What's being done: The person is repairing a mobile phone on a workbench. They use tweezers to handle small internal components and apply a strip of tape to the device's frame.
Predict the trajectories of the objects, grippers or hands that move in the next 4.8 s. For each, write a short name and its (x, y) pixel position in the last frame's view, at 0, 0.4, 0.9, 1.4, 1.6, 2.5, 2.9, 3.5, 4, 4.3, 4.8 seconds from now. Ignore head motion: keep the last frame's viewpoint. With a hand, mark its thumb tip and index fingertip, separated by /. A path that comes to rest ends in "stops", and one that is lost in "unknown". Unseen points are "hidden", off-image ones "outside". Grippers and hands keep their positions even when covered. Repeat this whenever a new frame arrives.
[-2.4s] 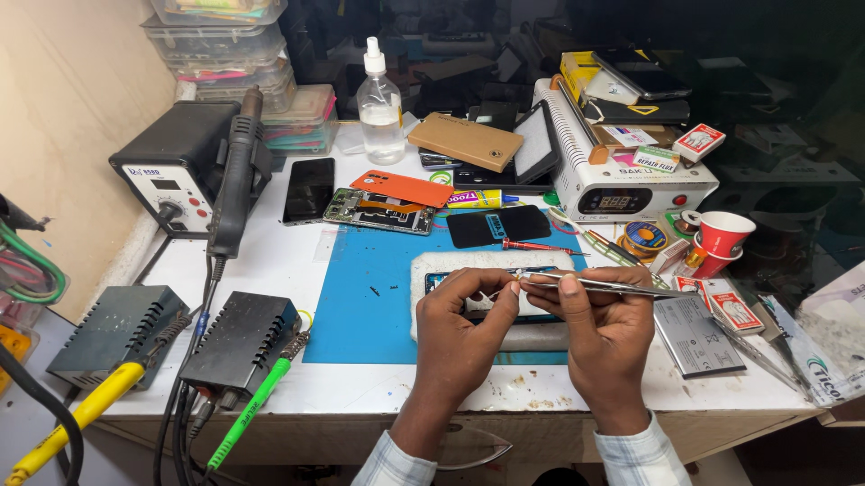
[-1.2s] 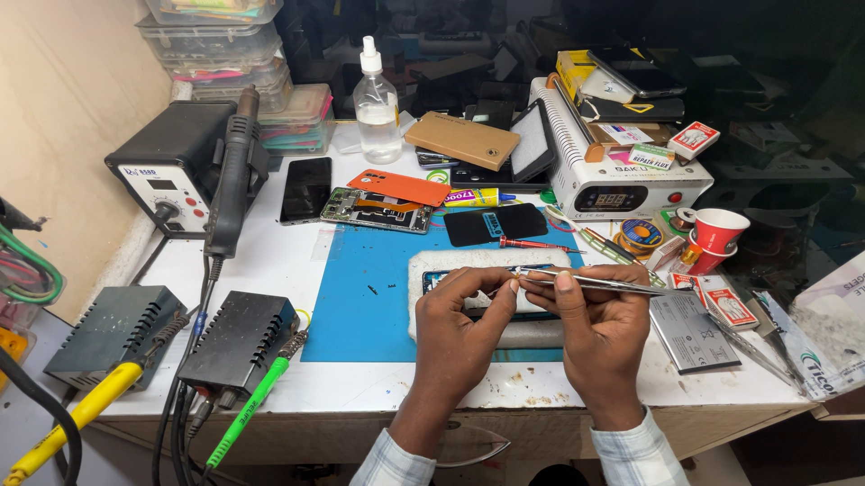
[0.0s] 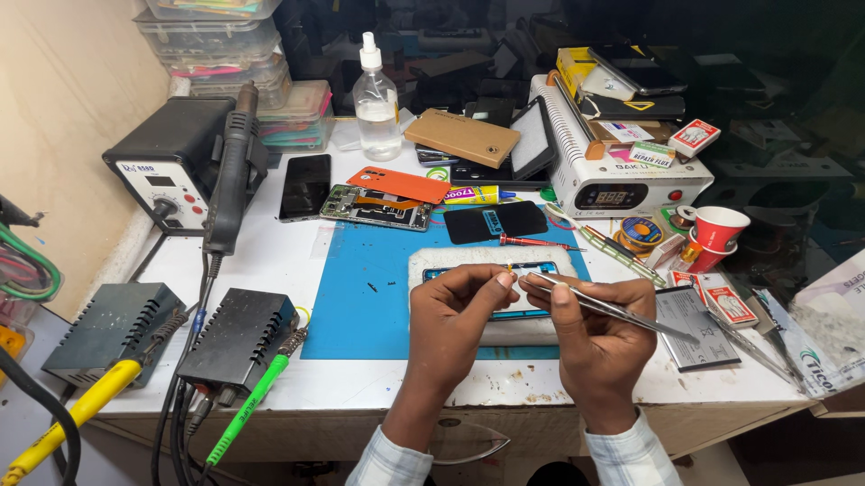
metal tweezers: (611, 309) (607, 305) (608, 304) (609, 304) (609, 304) (643, 265) (600, 277) (603, 286) (603, 286) (603, 286) hidden
small flex cable strip: (514, 271) (512, 270) (513, 271) (513, 270) (513, 270) (510, 272) (518, 273) (598, 367) (660, 438) (657, 432) (543, 272)
right hand: (562, 289)/(593, 285) (561, 288)/(590, 283) (561, 286)/(588, 283) (561, 286)/(586, 283) (561, 286)/(586, 283) (610, 264)/(630, 246) (601, 297)/(619, 283) (637, 381)/(618, 368) (700, 457)/(686, 439) (683, 441)/(673, 429) (554, 281)/(543, 273)

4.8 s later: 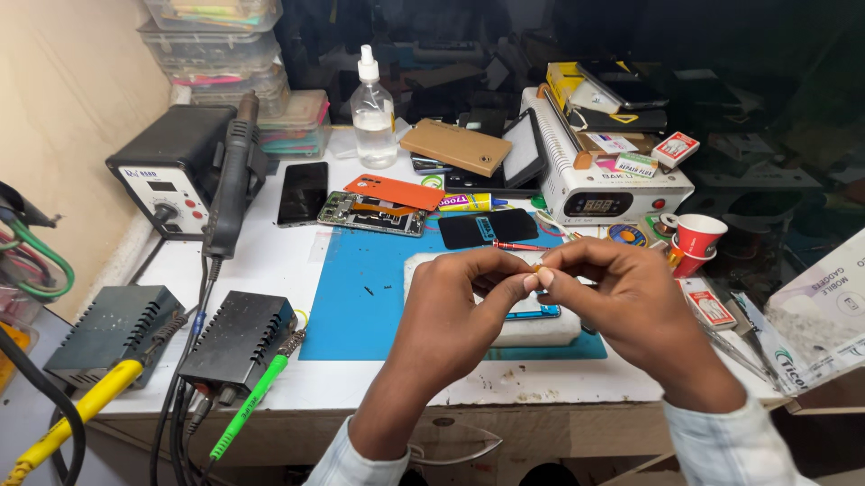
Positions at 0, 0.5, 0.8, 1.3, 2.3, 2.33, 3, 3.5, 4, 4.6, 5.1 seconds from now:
small flex cable strip: (535, 271) (531, 256) (528, 255) (526, 260) (520, 263) (521, 263) (517, 267) (514, 266) (527, 256) (505, 314) (539, 351)
left hand: (533, 280)/(532, 274) (527, 269)/(522, 260) (526, 265)/(525, 257) (520, 263)/(523, 265) (513, 274)/(510, 266) (514, 272)/(511, 264) (516, 273)/(508, 274) (508, 278)/(495, 277) (410, 259)/(383, 233) (497, 291)/(505, 305) (536, 363)/(532, 371)
right hand: (546, 280)/(535, 273) (540, 254)/(535, 249) (531, 261)/(539, 249) (525, 267)/(538, 257) (523, 272)/(532, 260) (522, 273)/(532, 260) (517, 277)/(527, 265) (533, 275)/(534, 264) (546, 267)/(550, 257) (524, 321)/(531, 308) (556, 352)/(533, 333)

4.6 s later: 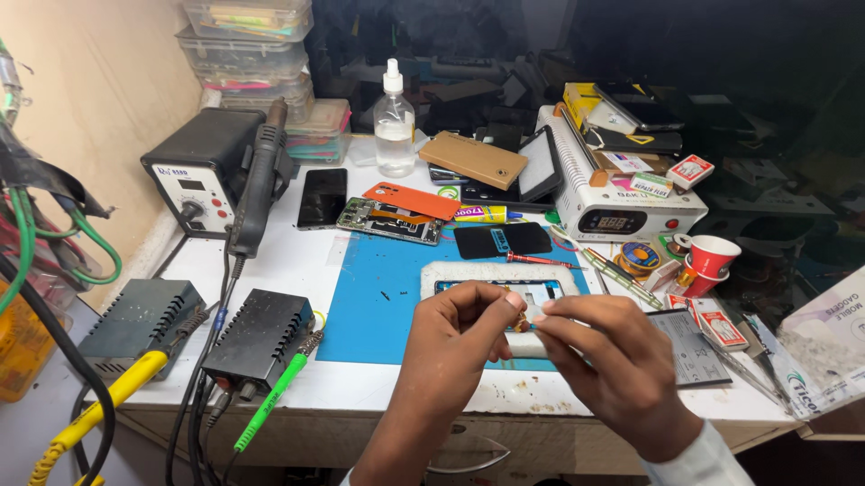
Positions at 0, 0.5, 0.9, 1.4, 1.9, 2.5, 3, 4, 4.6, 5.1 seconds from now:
small flex cable strip: (523, 321) (556, 358) (549, 346) (537, 339) (535, 300) (576, 278) (601, 271) (562, 295) (490, 332) (485, 332)
blue phone frame: (500, 301) (500, 301) (500, 301) (500, 301) (497, 302) (504, 297) (512, 278) (510, 311) (501, 308) (503, 307)
left hand: (516, 300)/(522, 313) (554, 369)/(548, 377) (530, 336)/(537, 337) (521, 348)/(516, 349) (458, 342)/(433, 273) (461, 334)/(462, 260) (462, 294)/(459, 281) (474, 350)/(455, 271) (470, 349)/(458, 279) (472, 348)/(460, 280)
right hand: (542, 329)/(549, 317) (571, 360)/(549, 341) (591, 343)/(579, 325) (561, 344)/(558, 331) (542, 309)/(543, 304) (581, 291)/(585, 287) (611, 289)/(614, 281) (568, 300)/(571, 296) (511, 333)/(515, 325) (508, 335)/(511, 328)

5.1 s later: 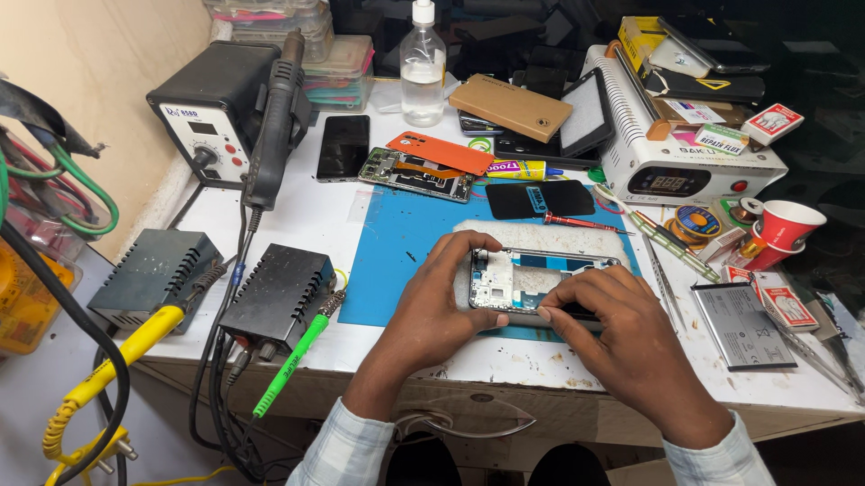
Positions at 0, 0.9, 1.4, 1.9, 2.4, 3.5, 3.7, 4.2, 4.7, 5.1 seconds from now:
small flex cable strip: (524, 312) (525, 314) (524, 314) (521, 311) (519, 311) (529, 290) (529, 284) (530, 275) stops
left hand: (508, 329)/(498, 252) (509, 329)/(493, 255) (510, 330)/(490, 250) (505, 328)/(489, 251) (504, 331)/(486, 253) (514, 303)/(480, 254) (513, 297)/(479, 254) (512, 282)/(481, 253) stops
right hand: (551, 316)/(554, 309) (546, 318)/(551, 311) (545, 320)/(550, 312) (543, 320)/(548, 312) (540, 318)/(546, 309) (549, 297)/(550, 296) (551, 292)/(553, 293) (553, 281)/(551, 285) (556, 279)/(553, 281) (558, 286)/(557, 285)

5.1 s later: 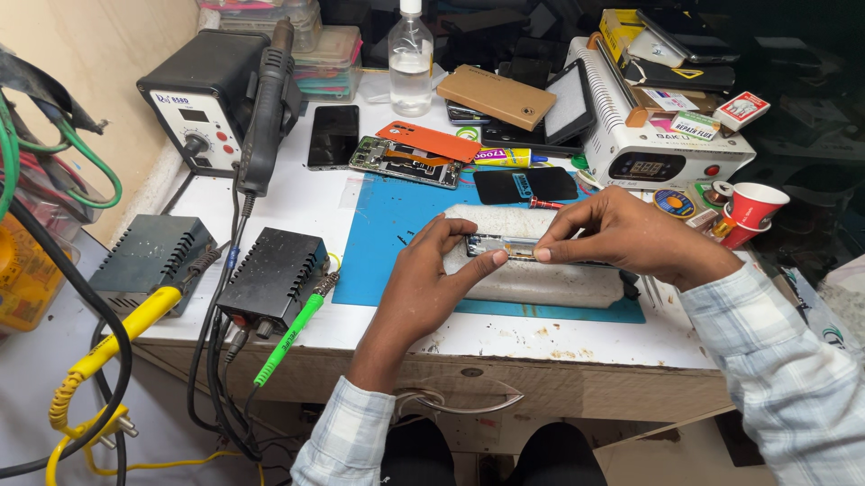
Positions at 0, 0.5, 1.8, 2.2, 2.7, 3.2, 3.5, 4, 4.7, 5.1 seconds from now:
small flex cable strip: (522, 254) (519, 283) stops
left hand: (503, 256)/(472, 233) (502, 294)/(473, 229) stops
right hand: (545, 261)/(544, 261) (542, 288)/(539, 281) (543, 289)/(549, 277) (544, 286)/(550, 276) (542, 287)/(550, 276) (547, 292)/(548, 280) (552, 298)/(545, 276) (553, 303)/(546, 286) (548, 302)/(531, 283) (549, 303)/(526, 286)

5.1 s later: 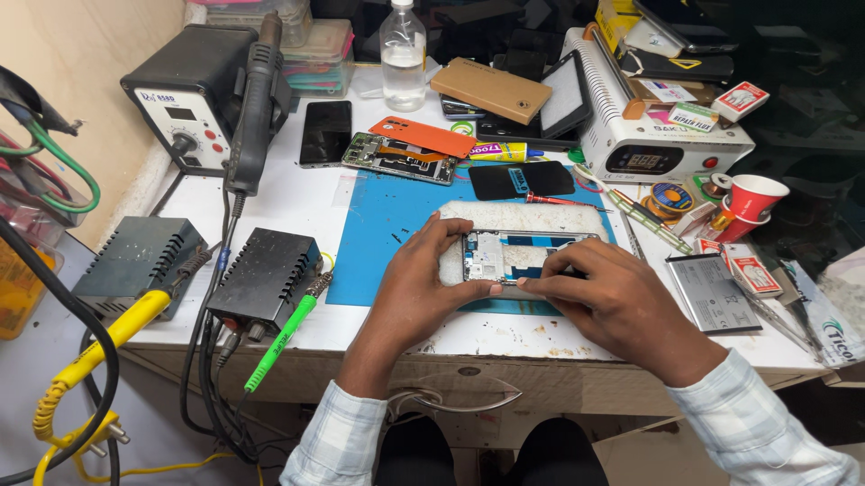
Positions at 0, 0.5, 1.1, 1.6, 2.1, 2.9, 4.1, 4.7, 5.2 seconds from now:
metal tweezers: (634, 236) (641, 259) (693, 178) (620, 193) (666, 206) (600, 192) (609, 190) stops
blue phone frame: (535, 259) (536, 257) (548, 245) (542, 236) (548, 245) (551, 234) stops
left hand: (499, 297)/(469, 232) (499, 295)/(466, 232) (505, 264)/(473, 232) (510, 250)/(476, 232) (521, 292)/(514, 236) (523, 262)/(529, 237) (531, 237)/(540, 224) (540, 241)/(555, 226) (541, 239)/(554, 227)
right hand: (546, 302)/(522, 285) (647, 230)/(658, 224) (684, 180)/(691, 191) (619, 203)/(603, 179) (658, 203)/(642, 189) (580, 258)/(608, 224) (577, 247)/(584, 214) (578, 246)/(588, 212) (577, 244)/(603, 220)

